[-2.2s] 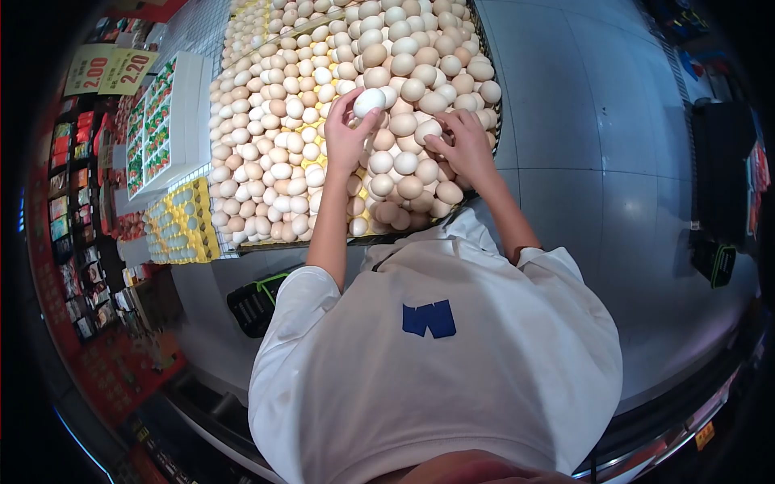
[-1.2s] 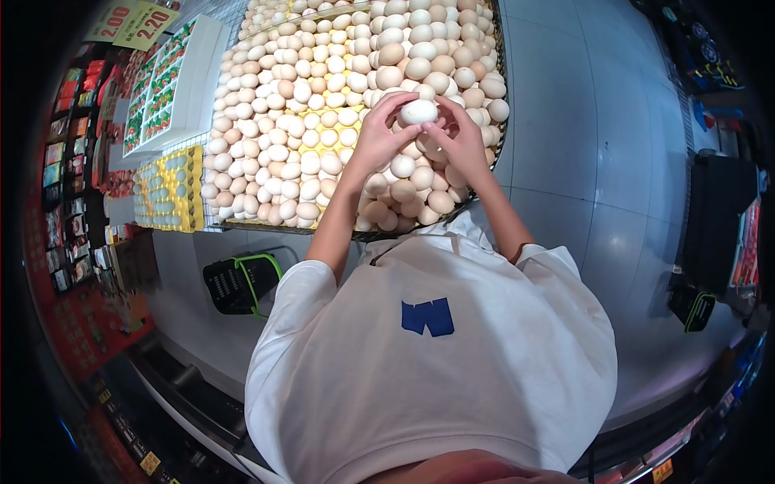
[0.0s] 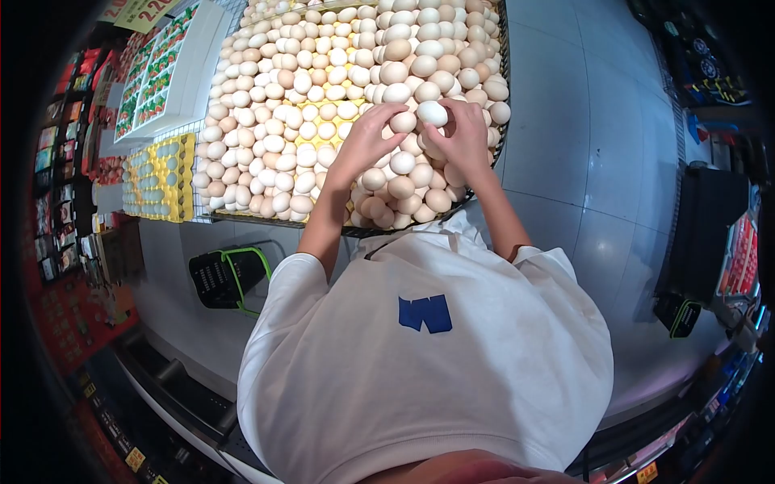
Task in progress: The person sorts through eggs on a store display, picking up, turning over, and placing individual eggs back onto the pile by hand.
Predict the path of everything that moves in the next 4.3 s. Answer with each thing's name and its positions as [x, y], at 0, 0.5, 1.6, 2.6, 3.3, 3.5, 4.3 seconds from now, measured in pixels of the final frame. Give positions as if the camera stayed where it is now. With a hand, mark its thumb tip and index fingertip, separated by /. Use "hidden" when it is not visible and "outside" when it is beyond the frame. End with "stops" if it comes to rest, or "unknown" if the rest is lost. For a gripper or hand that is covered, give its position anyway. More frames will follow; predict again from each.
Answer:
right hand: [429, 125]/[441, 104] [426, 127]/[433, 105] stops

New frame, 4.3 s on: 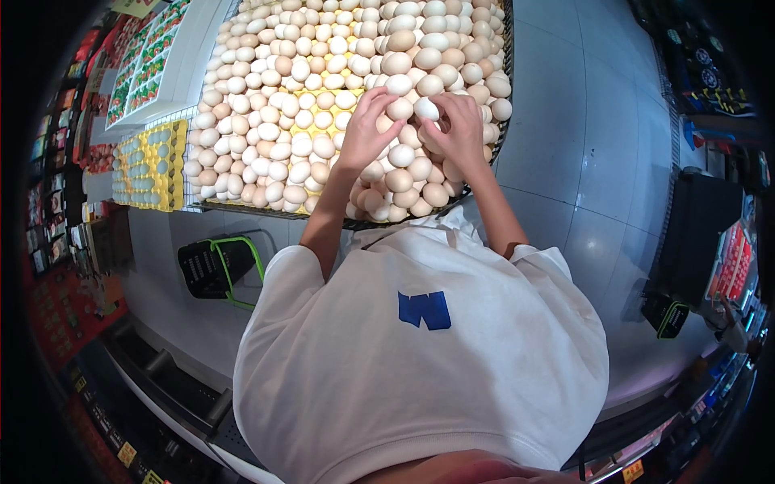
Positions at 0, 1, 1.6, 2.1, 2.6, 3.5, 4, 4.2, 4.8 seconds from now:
pinkish beige egg: hidden hidden [287, 106] [305, 98] [397, 132] [400, 133] stops
left hand: [404, 122]/[397, 99] [361, 133]/[358, 119] [297, 114]/[282, 106] [317, 98]/[301, 92] [410, 137]/[393, 123] [407, 143]/[399, 123] [409, 140]/[401, 123] [412, 138]/[403, 120] [350, 154]/[343, 140]
right hand: [425, 120]/[432, 101] [460, 132]/[466, 121] [449, 132]/[454, 121] [466, 133]/[471, 124] [447, 136]/[451, 126] [435, 133]/[444, 112] [435, 132]/[444, 111] [435, 132]/[443, 111] [441, 133]/[449, 116]

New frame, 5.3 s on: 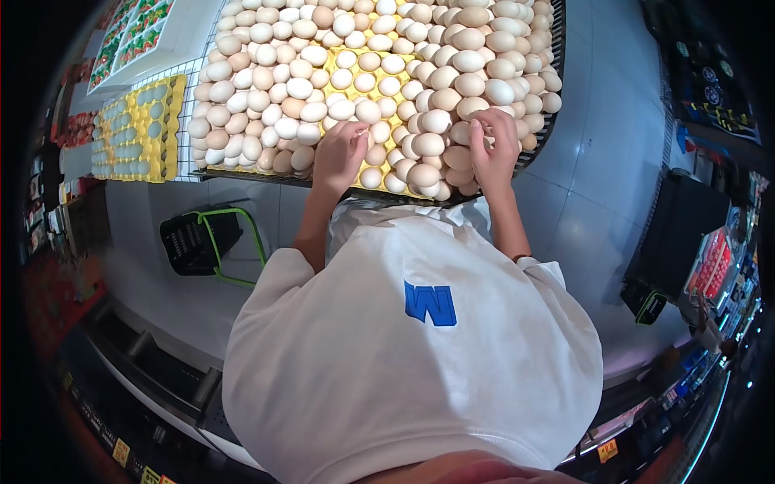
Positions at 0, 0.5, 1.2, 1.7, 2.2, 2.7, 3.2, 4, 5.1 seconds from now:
tan egg: hidden hidden [440, 137] [527, 155] [540, 138] [522, 141] [509, 150] [506, 142] [507, 143]
cream egg: hidden hidden [345, 110] [380, 101] [456, 141] [445, 136] [445, 143] [449, 138] [432, 133]
left hand: [364, 136]/[362, 126] [299, 116]/[300, 109] [344, 117]/[352, 99] [381, 109]/[376, 81] [462, 153]/[447, 120] [454, 144]/[436, 121] [451, 152]/[434, 129] [458, 145]/[443, 121] [440, 140]/[423, 118]
right hand: [473, 126]/[478, 118] [359, 122]/[363, 104] [428, 144]/[452, 127] [523, 158]/[542, 145] [534, 144]/[545, 126] [520, 152]/[524, 127] [508, 161]/[512, 139] [505, 155]/[513, 130] [505, 156]/[512, 128]

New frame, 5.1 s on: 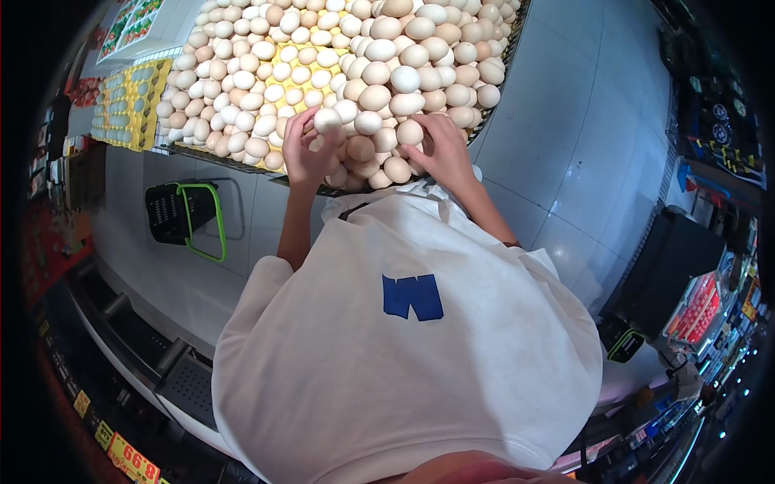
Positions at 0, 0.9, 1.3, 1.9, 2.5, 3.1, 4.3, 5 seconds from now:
tan egg: [409, 133] [426, 134] [404, 148] [360, 141] [353, 131] [373, 177] [351, 188] [411, 154]
cream egg: [327, 121] [303, 120] [313, 112] [304, 125] [309, 137] [304, 139] [306, 135] [306, 131]
left hand: [335, 129]/[318, 107] [312, 128]/[295, 109] [318, 121]/[306, 98] [307, 135]/[307, 111] [306, 149]/[317, 126] [305, 150]/[315, 126] [306, 148]/[315, 125] [305, 144]/[313, 120]
right hand: [407, 147]/[415, 117] [419, 146]/[434, 121] [398, 160]/[415, 136] [349, 151]/[375, 132] [340, 136]/[369, 130] [362, 179]/[391, 171] [346, 194]/[364, 184] [401, 150]/[426, 148]

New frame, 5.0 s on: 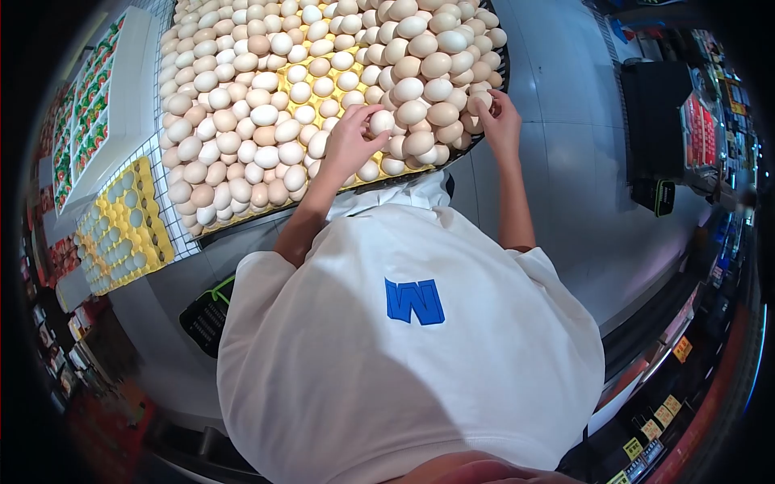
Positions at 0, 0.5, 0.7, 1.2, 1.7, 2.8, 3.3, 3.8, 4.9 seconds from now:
tan egg: [480, 103] [479, 103] [487, 92] [473, 84] [475, 86] [476, 104] stops
cream egg: [381, 122] [380, 122] [380, 122] [379, 120] [379, 119] [379, 120] [378, 123] [380, 139] [375, 127]
left hand: [388, 133]/[381, 109] [390, 132]/[381, 108] [389, 132]/[381, 108] [385, 132]/[379, 108] [385, 132]/[379, 108] [387, 130]/[379, 106] [386, 134]/[379, 111] [385, 148]/[381, 127] [386, 136]/[375, 113]
right hand: [474, 102]/[486, 94] [469, 103]/[486, 93] [477, 94]/[496, 86] [469, 89]/[485, 79] [474, 91]/[482, 75] [477, 106]/[486, 92] stops

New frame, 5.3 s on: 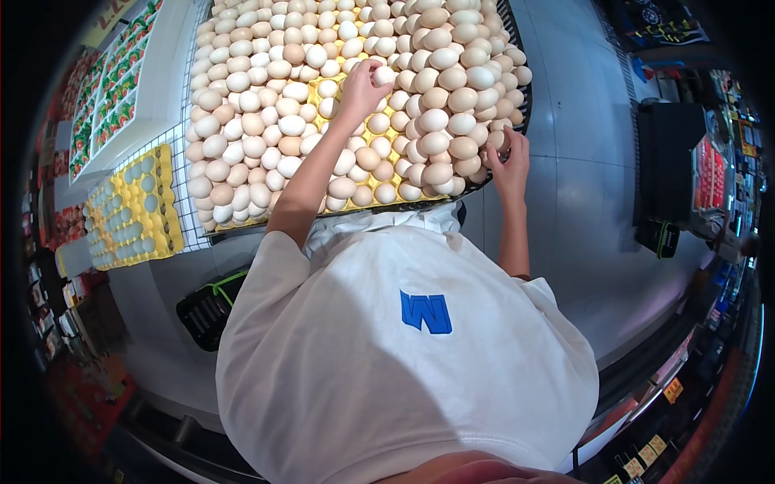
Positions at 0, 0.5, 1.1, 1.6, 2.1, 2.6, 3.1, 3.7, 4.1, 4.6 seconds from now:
tan egg: [498, 140] [499, 140] [505, 137] [389, 83] [381, 83] [386, 69] stops
white egg: [316, 56] [316, 56] [316, 56] [316, 56] [316, 56] [316, 56] [322, 48] [380, 97] [397, 104] [389, 103]
left hand: [394, 85]/[381, 68] [393, 71]/[382, 53] [391, 71]/[381, 56] [355, 91]/[355, 80] [367, 106]/[369, 91] [375, 107]/[378, 93] [317, 60]/[327, 50] [390, 107]/[373, 92] [406, 112]/[386, 101] [398, 112]/[382, 97]
right hand: [490, 145]/[506, 128] [491, 145]/[505, 128] [497, 142]/[514, 124] [390, 94]/[390, 73] [385, 87]/[385, 76] [403, 118]/[405, 111] [418, 141]/[419, 133] [435, 145]/[435, 140] [435, 146]/[436, 140] [448, 144]/[450, 138]

